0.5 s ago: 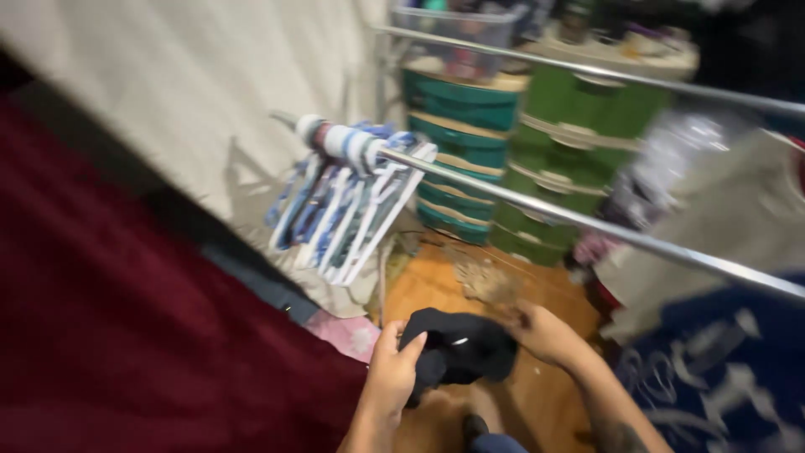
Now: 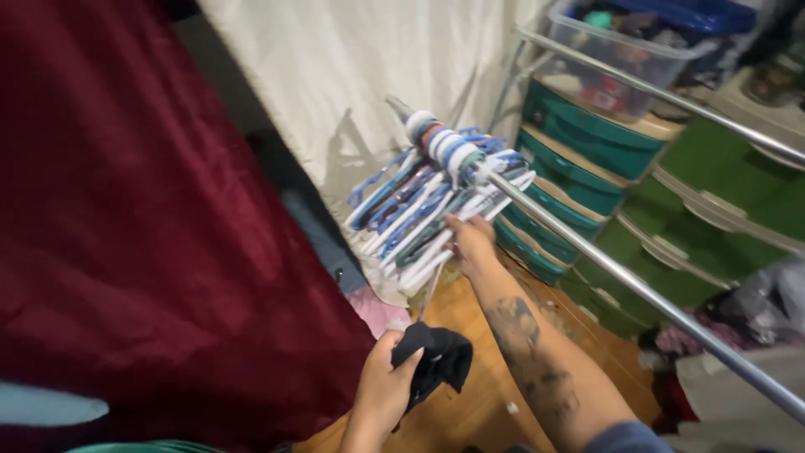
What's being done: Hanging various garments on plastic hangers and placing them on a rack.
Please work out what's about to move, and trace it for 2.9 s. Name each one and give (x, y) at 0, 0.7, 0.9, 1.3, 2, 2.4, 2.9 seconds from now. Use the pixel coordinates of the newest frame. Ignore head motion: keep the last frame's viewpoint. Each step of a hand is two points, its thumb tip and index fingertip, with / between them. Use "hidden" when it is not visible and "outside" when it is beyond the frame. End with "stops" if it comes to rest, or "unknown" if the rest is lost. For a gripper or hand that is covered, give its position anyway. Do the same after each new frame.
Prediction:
black garment: (434, 360) (441, 401) (454, 427) outside outside outside outside
white plastic hanger: (468, 223) (572, 340) (633, 378) (525, 448) outside outside outside
left hand: (419, 350)/(414, 344) (426, 361)/(425, 355) (440, 380)/(439, 370) (457, 416)/(461, 399) (402, 442)/(426, 438) outside/(433, 441) outside
right hand: (448, 217)/(455, 215) (620, 380)/(581, 395) (705, 449)/(607, 439) (566, 443)/(535, 439) outside/(591, 443) outside outside

